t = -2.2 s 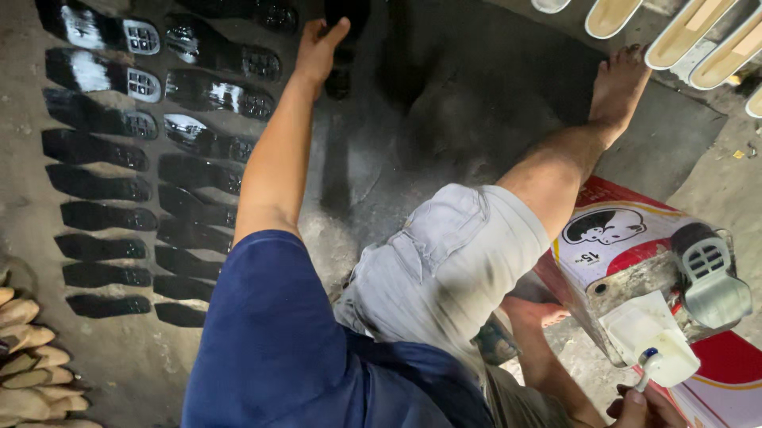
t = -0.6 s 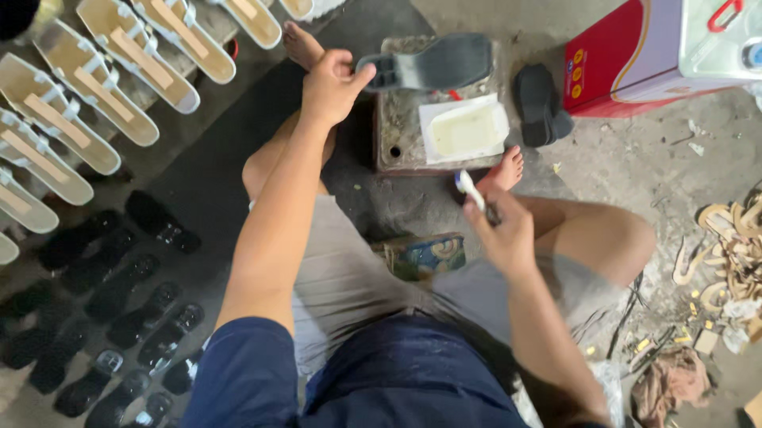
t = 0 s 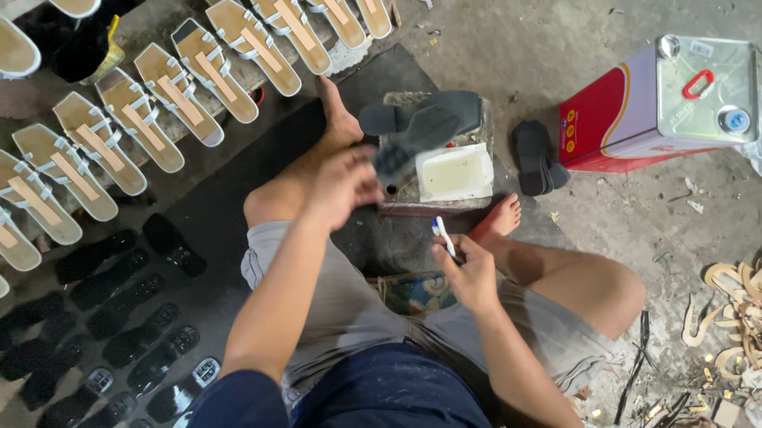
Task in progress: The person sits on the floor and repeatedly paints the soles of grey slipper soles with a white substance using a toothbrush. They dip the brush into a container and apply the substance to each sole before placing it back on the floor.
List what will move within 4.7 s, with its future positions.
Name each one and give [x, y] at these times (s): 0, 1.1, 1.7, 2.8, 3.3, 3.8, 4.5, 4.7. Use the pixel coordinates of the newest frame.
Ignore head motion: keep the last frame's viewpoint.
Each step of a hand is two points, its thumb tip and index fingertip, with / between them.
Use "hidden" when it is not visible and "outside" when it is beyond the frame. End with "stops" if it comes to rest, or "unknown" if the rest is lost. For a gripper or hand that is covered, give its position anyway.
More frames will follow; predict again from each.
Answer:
white and blue toothbrush: [448, 241] [484, 177] [478, 226] [418, 296] [435, 284] [429, 271] [462, 180] [478, 225]
dark grey slipper sole: [419, 134] [369, 297] [368, 293] [392, 298] [378, 298] [374, 289] [383, 308] [376, 283]
left hand: [370, 170]/[373, 159] [352, 265]/[389, 259] [305, 264]/[376, 245] [322, 269]/[406, 257] [303, 269]/[390, 254] [300, 260]/[384, 244] [333, 277]/[389, 269] [320, 262]/[378, 247]
right hand: [437, 245]/[440, 238] [498, 191]/[490, 177] [491, 232]/[483, 220] [444, 291]/[438, 281] [456, 289]/[448, 277] [452, 274]/[445, 267] [483, 190]/[481, 190] [492, 227]/[491, 223]

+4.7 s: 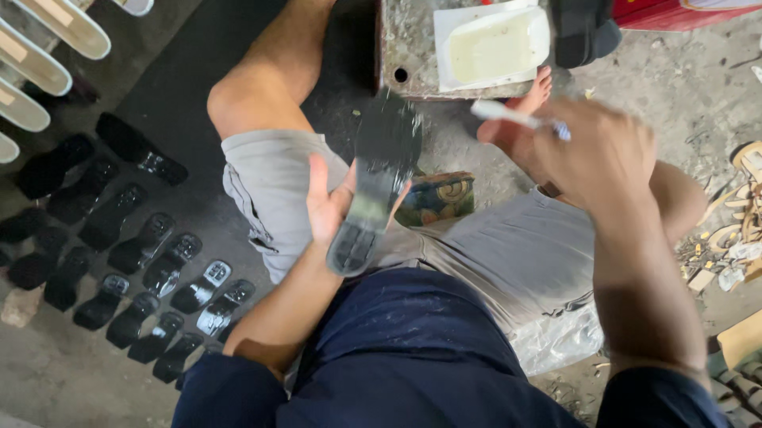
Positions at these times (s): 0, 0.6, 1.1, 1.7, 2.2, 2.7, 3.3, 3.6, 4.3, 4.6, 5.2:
white and blue toothbrush: [522, 119] [447, 187] [444, 206] [462, 164] [439, 251] [462, 247] [527, 44] [537, 126] [462, 197] [443, 228] [461, 222]
dark grey slipper sole: [376, 182] [386, 220] [305, 240] [331, 236] [326, 207] [395, 170] [399, 155] [374, 162] [296, 224] [264, 225] hidden
left hand: [307, 157]/[382, 139] [313, 165]/[428, 146] [303, 166]/[413, 117] [314, 180]/[430, 144] [308, 162]/[419, 131] [305, 140]/[410, 120] [293, 142]/[386, 113] [285, 129]/[387, 88] [316, 148]/[415, 106] [321, 139]/[417, 106] [299, 131]/[407, 90]
right hand: [540, 123]/[539, 117] [473, 192]/[468, 183] [465, 206]/[464, 202] [489, 176]/[490, 168] [463, 242]/[458, 235] [487, 240]/[488, 233] [551, 51]/[553, 51] [553, 130]/[551, 117] [474, 201]/[477, 197] [468, 222]/[468, 218] [477, 215]/[484, 216]

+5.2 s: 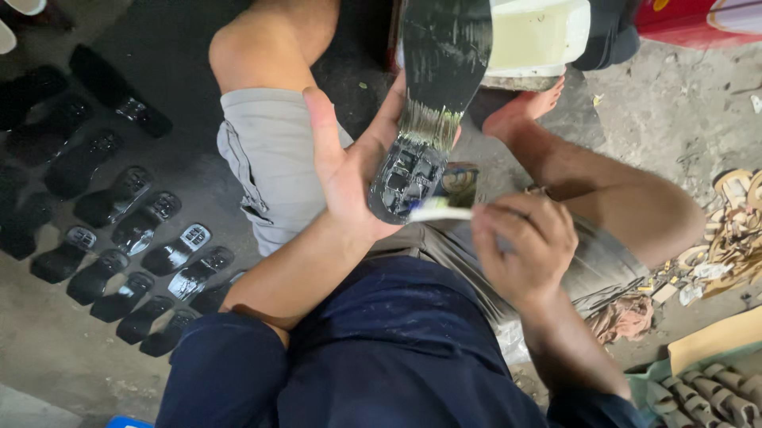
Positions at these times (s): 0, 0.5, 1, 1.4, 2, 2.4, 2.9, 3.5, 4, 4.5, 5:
white and blue toothbrush: [461, 213] [542, 183] [570, 122] [583, 114] outside [493, 140] [545, 45] [543, 127] [439, 201] [439, 199] [462, 196]
dark grey slipper sole: [433, 101] hidden [150, 167] [161, 179] [236, 176] stops
dark grey slipper sole: hidden outside outside outside outside [422, 28] [374, 157] [379, 184] [419, 200] [402, 194] [389, 197]
left hand: [304, 93]/[427, 65] [134, 72]/[202, 31] [212, 151]/[208, 156] [209, 160]/[202, 174] [257, 101]/[271, 102] [351, 139]/[355, 83] [347, 100]/[420, 104] [322, 116]/[410, 110] [349, 130]/[448, 114] [313, 136]/[432, 142] [297, 128]/[426, 122]
right hand: [477, 208]/[485, 209] [554, 195]/[560, 185] [576, 157]/[580, 147] [592, 147]/[598, 142] outside [446, 105]/[514, 44] [560, 76]/[558, 59] [556, 143]/[555, 124] [465, 197]/[468, 191] [464, 194]/[473, 197] [488, 194]/[490, 186]

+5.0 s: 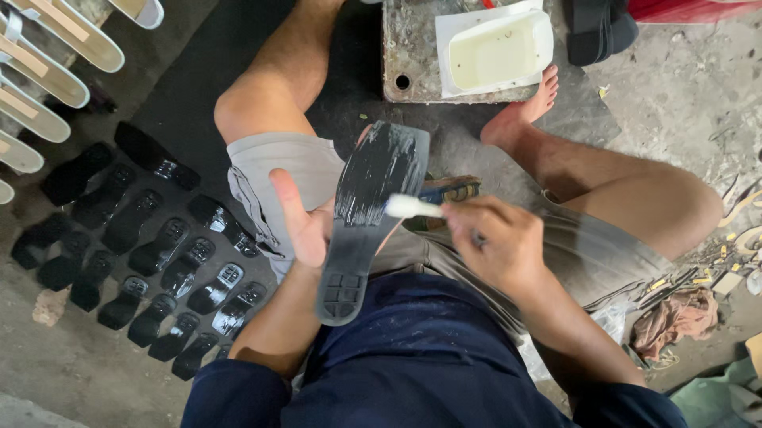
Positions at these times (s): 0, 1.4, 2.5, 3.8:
white and blue toothbrush: [433, 210] [507, 119] [419, 230] [504, 55]
dark grey slipper sole: [367, 221] [380, 187] [409, 174] [380, 150]
left hand: [266, 173]/[385, 146] [282, 170]/[382, 141] [292, 173]/[398, 117] [287, 166]/[364, 143]
right hand: [459, 205]/[458, 197] [520, 130]/[517, 117] [442, 228]/[440, 226] [531, 71]/[525, 64]

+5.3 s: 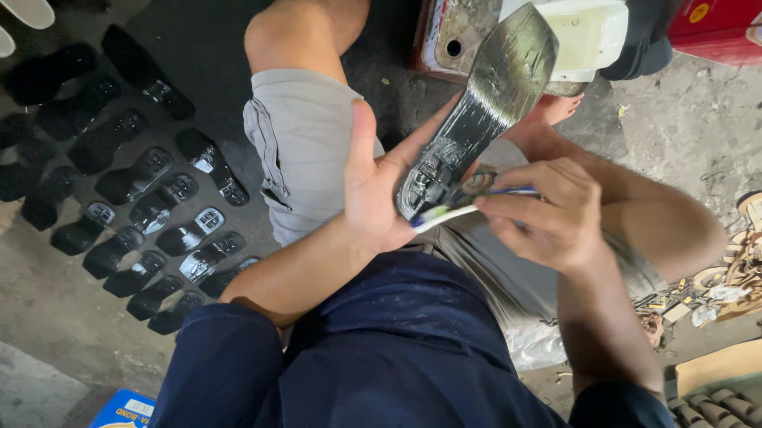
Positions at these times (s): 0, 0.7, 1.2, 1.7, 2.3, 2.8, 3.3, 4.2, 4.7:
white and blue toothbrush: [469, 208] [461, 247] [425, 184] [555, 131] [554, 141] outside [415, 151] [558, 114] [459, 168]
dark grey slipper sole: [479, 117] [426, 81] [309, 75] [172, 107] [187, 74] [175, 49] stops
dark grey slipper sole: hidden hidden outside outside outside outside [402, 119] [374, 183] [410, 198]
left hand: [351, 107]/[461, 114] [298, 107]/[414, 74] [238, 115]/[350, 71] [212, 127]/[228, 110] [205, 68]/[209, 73] [273, 126]/[284, 136] [315, 111]/[338, 81] [321, 135]/[399, 138] [340, 146]/[436, 132]
right hand: [494, 206]/[491, 201] [482, 242]/[490, 235] [442, 199]/[440, 192] [551, 162]/[559, 157] [559, 163]/[568, 152] [506, 17]/outside [428, 160]/[425, 98] [578, 127]/[574, 114] [476, 178]/[475, 174]

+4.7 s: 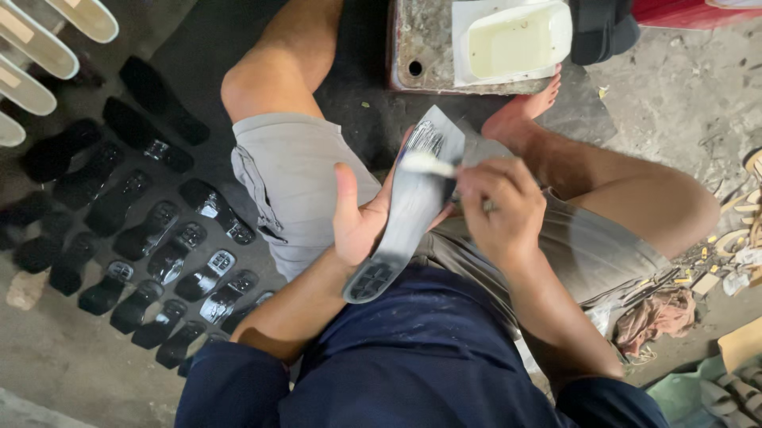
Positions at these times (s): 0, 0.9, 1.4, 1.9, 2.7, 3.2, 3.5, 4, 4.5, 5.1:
white and blue toothbrush: [448, 170] [466, 168] [487, 154] [505, 112] [458, 150] [455, 158] [429, 206] [450, 187] [450, 197] [523, 49]
dark grey slipper sole: [407, 207] [388, 209] [391, 214] [381, 209] [410, 167] [428, 177] [414, 147] [420, 147] [404, 141] [401, 136]
left hand: [328, 167]/[420, 139] [297, 170]/[406, 154] [296, 169]/[411, 166] [322, 174]/[383, 163] [315, 150]/[416, 130] [313, 166]/[428, 146] [294, 168]/[401, 115] [302, 155]/[408, 125] [291, 135]/[399, 106] [314, 134]/[397, 114]
right hand: [466, 178]/[464, 174] [491, 179]/[488, 173] [512, 166]/[511, 155] [527, 122]/[524, 119] [477, 167]/[477, 155] [480, 168]/[481, 162] [445, 208]/[449, 202] [468, 187]/[476, 188] [468, 205]/[472, 199] [538, 54]/[545, 55]

